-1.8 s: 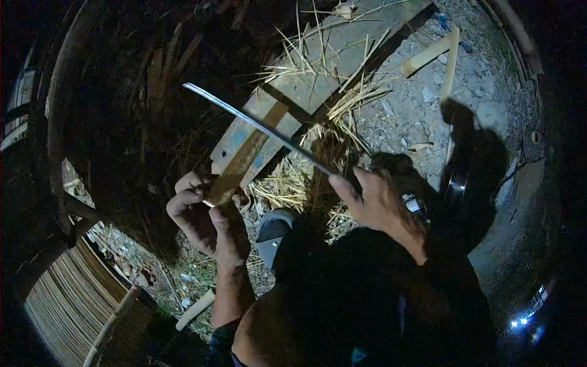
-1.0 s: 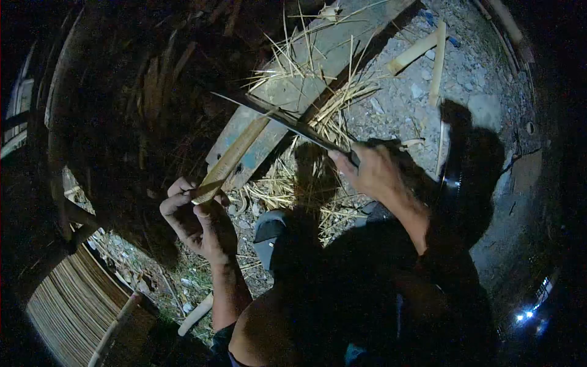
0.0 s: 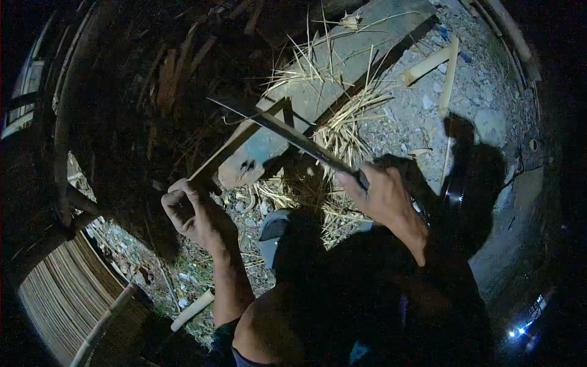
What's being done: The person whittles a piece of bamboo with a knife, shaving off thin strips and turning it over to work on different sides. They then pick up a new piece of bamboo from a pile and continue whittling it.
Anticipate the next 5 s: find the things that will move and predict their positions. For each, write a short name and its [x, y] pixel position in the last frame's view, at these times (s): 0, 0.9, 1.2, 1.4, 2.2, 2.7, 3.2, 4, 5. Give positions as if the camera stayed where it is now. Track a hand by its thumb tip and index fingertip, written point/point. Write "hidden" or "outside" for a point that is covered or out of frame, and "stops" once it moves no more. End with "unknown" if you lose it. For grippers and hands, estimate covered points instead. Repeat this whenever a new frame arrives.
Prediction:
long machete-style knife: [295, 139] [277, 185] [296, 163] [302, 161] [338, 141] [333, 137] [332, 135] [333, 137] [280, 142]
flat bamboo strip: [235, 139] [268, 140] [260, 142] [256, 145] hidden hidden hidden hidden hidden
flat bamboo strip: hidden hidden hidden hidden hidden hidden hidden [127, 157] [232, 124]
left hand: [188, 185]/[190, 194] [216, 205]/[204, 187] [208, 192]/[204, 187] [205, 191]/[200, 186] [156, 102]/[155, 102] [179, 121]/[174, 121] [168, 128]/[163, 129] [112, 189]/[108, 186] [187, 145]/[185, 133]
right hand: [341, 185]/[360, 183] [350, 219]/[367, 207] [355, 209]/[376, 207] [366, 197]/[382, 200] [376, 189]/[390, 193] [373, 188]/[386, 189] [373, 189]/[386, 187] [372, 188]/[382, 186] [345, 199]/[353, 201]

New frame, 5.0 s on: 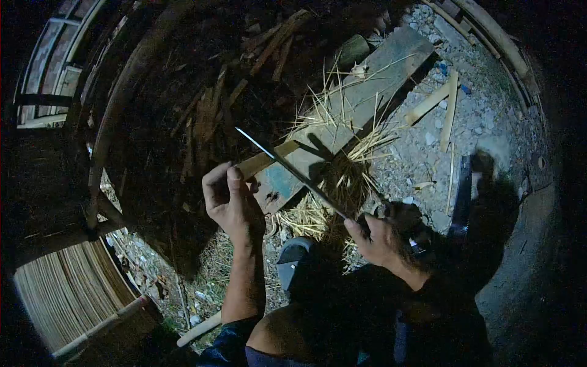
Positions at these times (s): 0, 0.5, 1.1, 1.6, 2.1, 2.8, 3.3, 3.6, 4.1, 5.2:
long machete-style knife: [299, 176] [292, 163] [316, 162] [284, 195] [292, 192] [325, 162] [321, 171] [310, 176] [281, 209] [315, 170]
flat bamboo strip: [264, 160] [269, 159] [260, 163] [279, 171] [274, 171] [272, 178] [262, 177] [245, 179] [253, 175] [254, 183]
left hand: [231, 171]/[229, 163] [231, 177]/[236, 184] [218, 182]/[219, 181] [239, 214]/[237, 207] [238, 212]/[236, 206] [241, 216]/[235, 207] [249, 213]/[236, 200] [229, 208]/[219, 199] [227, 208]/[221, 197] [222, 226]/[219, 222]
right hand: [349, 222]/[357, 226] [334, 213]/[345, 211] [345, 192]/[363, 204] [339, 222]/[359, 224] [346, 219]/[364, 219] [362, 198]/[378, 204] [363, 210]/[378, 210] [355, 217]/[372, 218] [338, 238]/[357, 237] [358, 206]/[375, 214]

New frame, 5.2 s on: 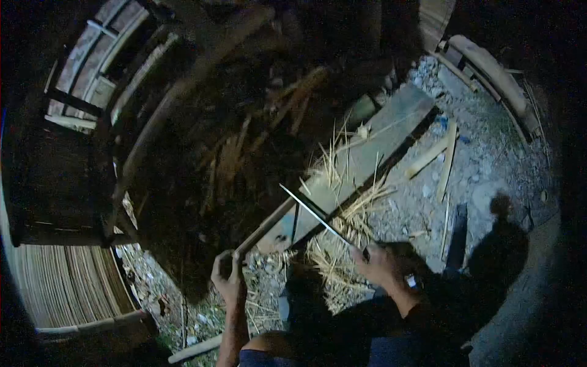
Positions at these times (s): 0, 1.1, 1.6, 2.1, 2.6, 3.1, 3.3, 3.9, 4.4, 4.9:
long machete-style knife: [319, 218] [321, 210] [261, 243] [278, 232] [307, 224] [291, 230] [288, 232] [279, 238] [292, 229] [267, 254]
flat bamboo strip: [267, 225] [260, 233] [263, 230] [265, 222] [258, 225] [265, 232] [260, 228] [258, 233] [257, 234] [251, 236]
left hand: [236, 256]/[233, 253] [232, 234]/[226, 228] [252, 255]/[242, 245] [242, 245]/[237, 243] [235, 246]/[233, 240] [246, 250]/[239, 253] [240, 248]/[235, 243] [240, 258]/[236, 248] [237, 254]/[235, 247] [229, 252]/[224, 246]
right hand: [352, 250]/[368, 258] [352, 257]/[361, 255] [315, 273]/[329, 272] [318, 264]/[333, 267] [336, 252]/[352, 256] [330, 259]/[348, 264] [328, 261]/[344, 264] [324, 268]/[341, 272] [321, 263]/[338, 264] [313, 274]/[330, 271]

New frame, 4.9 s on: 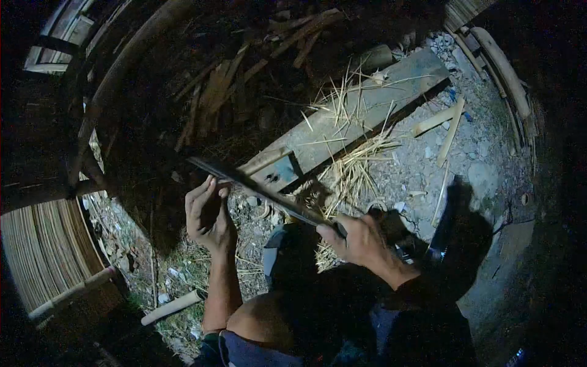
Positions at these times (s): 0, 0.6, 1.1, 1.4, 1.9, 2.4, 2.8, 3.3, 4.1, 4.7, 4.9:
long machete-style knife: [266, 195] [305, 168] [320, 177] [303, 161] [308, 169] [312, 155] [304, 153] [319, 149] [323, 140] [278, 167] [307, 150]
flat bamboo strip: [255, 167] [248, 167] [259, 88] [290, 45] stops
flat bamboo strip: hidden hidden hidden hidden hidden [230, 170] [258, 156] [235, 134] [315, 150] [344, 166] [330, 169]
left hand: [221, 189]/[215, 181] [215, 188]/[208, 179] [237, 94]/[237, 98] [247, 122]/[260, 123] [223, 144]/[227, 146] [216, 191]/[214, 173] [233, 173]/[228, 159] [236, 146]/[229, 134] [302, 141]/[287, 133] [313, 177]/[310, 186] [300, 181]/[294, 190]
right hand: [325, 221]/[339, 220] [340, 206]/[352, 209] [343, 202]/[357, 205] [346, 205]/[366, 204] [343, 203]/[363, 212] [345, 192]/[357, 212] [345, 195]/[351, 204] [362, 199]/[370, 203] [362, 190]/[370, 168] [356, 204]/[354, 197] [352, 188]/[356, 192]

